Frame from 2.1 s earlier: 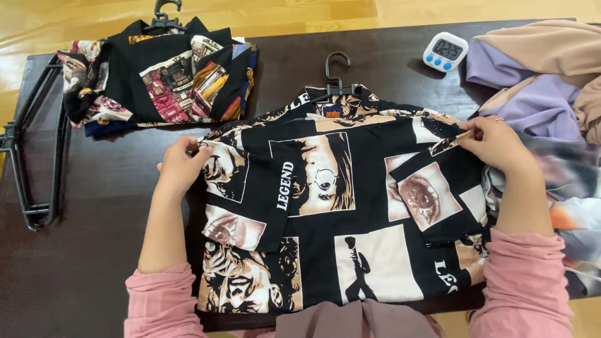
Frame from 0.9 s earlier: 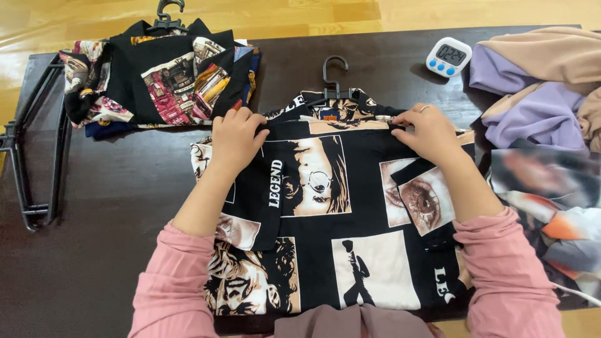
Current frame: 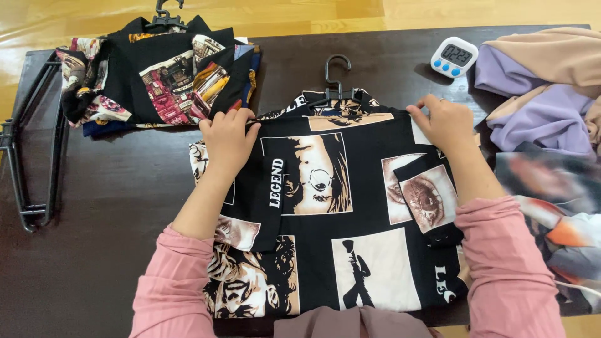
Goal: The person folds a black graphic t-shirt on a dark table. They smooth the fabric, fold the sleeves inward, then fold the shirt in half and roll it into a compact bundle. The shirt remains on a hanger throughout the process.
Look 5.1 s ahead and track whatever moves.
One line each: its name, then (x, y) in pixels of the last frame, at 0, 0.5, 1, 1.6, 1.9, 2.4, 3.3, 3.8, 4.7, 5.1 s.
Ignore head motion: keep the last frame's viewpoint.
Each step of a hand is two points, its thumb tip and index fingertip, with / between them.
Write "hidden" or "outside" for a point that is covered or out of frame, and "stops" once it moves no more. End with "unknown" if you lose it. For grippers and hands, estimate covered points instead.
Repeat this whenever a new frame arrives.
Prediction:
left hand: (257, 128)/(249, 118) (301, 162)/(304, 133) (303, 165)/(301, 133) (255, 164)/(245, 133) (229, 158)/(227, 131) (232, 179)/(210, 151) (209, 242)/(211, 224) (200, 244)/(209, 242) (261, 254)/(258, 256) (265, 237)/(265, 230)
right hand: (410, 107)/(423, 106) (368, 157)/(366, 127) (377, 146)/(384, 116) (417, 155)/(430, 124) (414, 156)/(425, 125) (418, 154)/(429, 125) (508, 161)/(496, 143) (499, 160)/(490, 143) (468, 168)/(461, 159) (450, 169)/(448, 159)

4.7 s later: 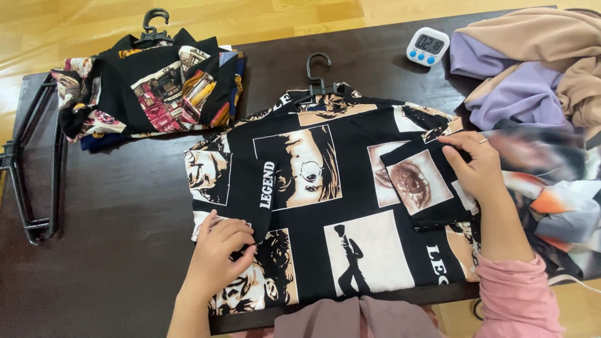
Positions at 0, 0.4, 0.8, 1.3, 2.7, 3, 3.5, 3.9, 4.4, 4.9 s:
left hand: (253, 244)/(251, 246) (256, 227)/(256, 220) (279, 191)/(275, 164) (225, 181)/(210, 161) (240, 201)/(223, 173) (242, 200)/(239, 185) (271, 187)/(259, 160) (273, 180)/(261, 153) (272, 173)/(261, 145) (279, 169)/(270, 140)
right hand: (447, 148)/(441, 140) (430, 150)/(428, 141) (383, 169)/(381, 159) (422, 157)/(435, 125) (410, 175)/(417, 147) (400, 187)/(396, 172) (372, 175)/(371, 149) (372, 172)/(372, 144) (372, 165)/(372, 137) (383, 144)/(377, 129)

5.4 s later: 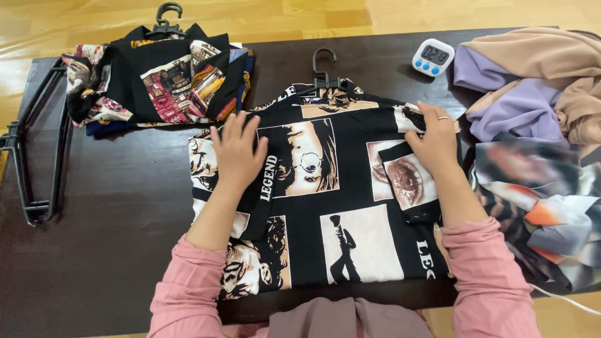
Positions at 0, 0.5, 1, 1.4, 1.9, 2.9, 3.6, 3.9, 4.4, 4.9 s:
left hand: (265, 141)/(258, 119) (254, 137)/(243, 119) (255, 138)/(245, 120) (254, 138)/(245, 120) (256, 137)/(251, 121) (256, 133)/(245, 119) stops
right hand: (412, 133)/(417, 103) (418, 129)/(421, 107) (418, 124)/(416, 113) (419, 124)/(417, 107) (406, 131)/(409, 113) (399, 126)/(415, 106) (399, 122)/(418, 106) (399, 125)/(426, 102) (400, 123)/(416, 112) (399, 120)/(417, 113)

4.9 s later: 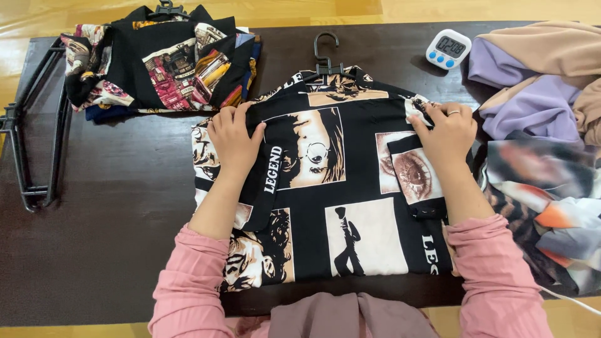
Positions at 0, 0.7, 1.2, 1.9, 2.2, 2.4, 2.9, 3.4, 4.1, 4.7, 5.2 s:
left hand: (261, 125)/(247, 107) (262, 125)/(248, 106) (261, 123)/(248, 104) (259, 123)/(247, 105) (262, 124)/(250, 109) (273, 139)/(260, 123) (257, 197)/(245, 171) (259, 197)/(245, 170) (261, 197)/(249, 170) (271, 201)/(263, 171) (286, 217)/(284, 185)
right hand: (410, 116)/(429, 110) (411, 114)/(430, 104) (414, 113)/(428, 102) (406, 113)/(428, 104) (407, 114)/(428, 102) (410, 128)/(429, 102) (398, 184)/(405, 155) (399, 183)/(405, 155) (401, 181)/(408, 154) (404, 177)/(413, 146) (400, 190)/(399, 171)

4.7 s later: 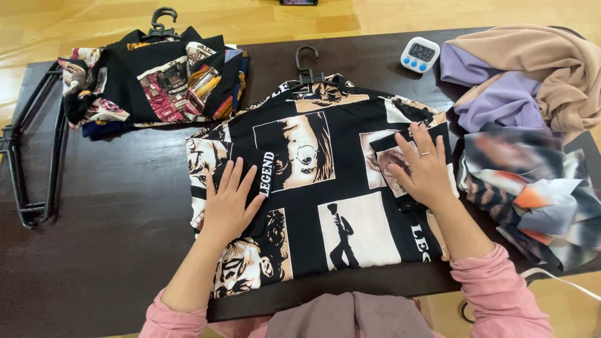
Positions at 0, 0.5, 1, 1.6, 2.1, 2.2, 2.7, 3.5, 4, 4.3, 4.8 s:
black graphic shirt on a hanger: (324, 178) (324, 178) (324, 178) (324, 178) (327, 179) (325, 178) (326, 170) (324, 161) (324, 176) (336, 166) (327, 162)
left hand: (264, 195)/(255, 166) (279, 210)/(276, 179) (321, 272)/(333, 239) (318, 273)/(320, 250) (223, 295)/(231, 257) (201, 287)/(219, 255) (190, 219)/(195, 216) (174, 219)/(179, 218) (169, 233)/(177, 231) (171, 175)/(175, 173) (197, 142)/(192, 144)
right hand: (390, 166)/(396, 136) (387, 178)/(385, 161) (340, 238)/(328, 210) (394, 249)/(378, 229) (464, 250)/(449, 220) (466, 241)/(449, 220) (471, 193)/(462, 183) (478, 189)/(476, 181) (477, 214)/(472, 215) (488, 151)/(488, 149) (440, 122)/(447, 121)

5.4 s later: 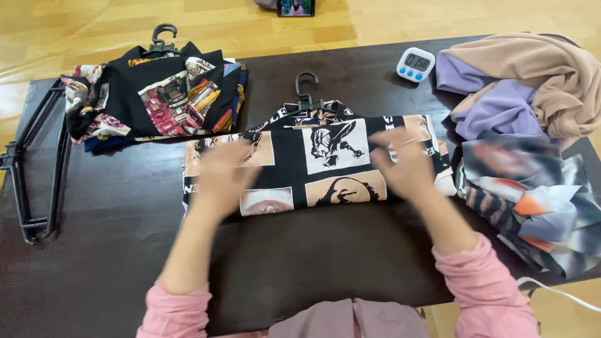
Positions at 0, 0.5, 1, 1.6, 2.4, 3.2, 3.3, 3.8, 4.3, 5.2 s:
left hand: (254, 167)/(251, 151) (314, 180)/(308, 151) (271, 169)/(256, 144) (235, 158)/(216, 142) (256, 146)/(241, 113) (290, 127)/(273, 102) (291, 128)/(273, 103) (290, 128)/(273, 104) (264, 140)/(248, 118) (159, 168)/(166, 164)
right hand: (375, 152)/(373, 138) (345, 171)/(347, 142) (359, 161)/(362, 138) (393, 137)/(404, 120) (386, 120)/(403, 101) (374, 104)/(387, 91) (377, 100)/(389, 84) (340, 127)/(343, 103) (370, 124)/(373, 103) (470, 138)/(467, 130)

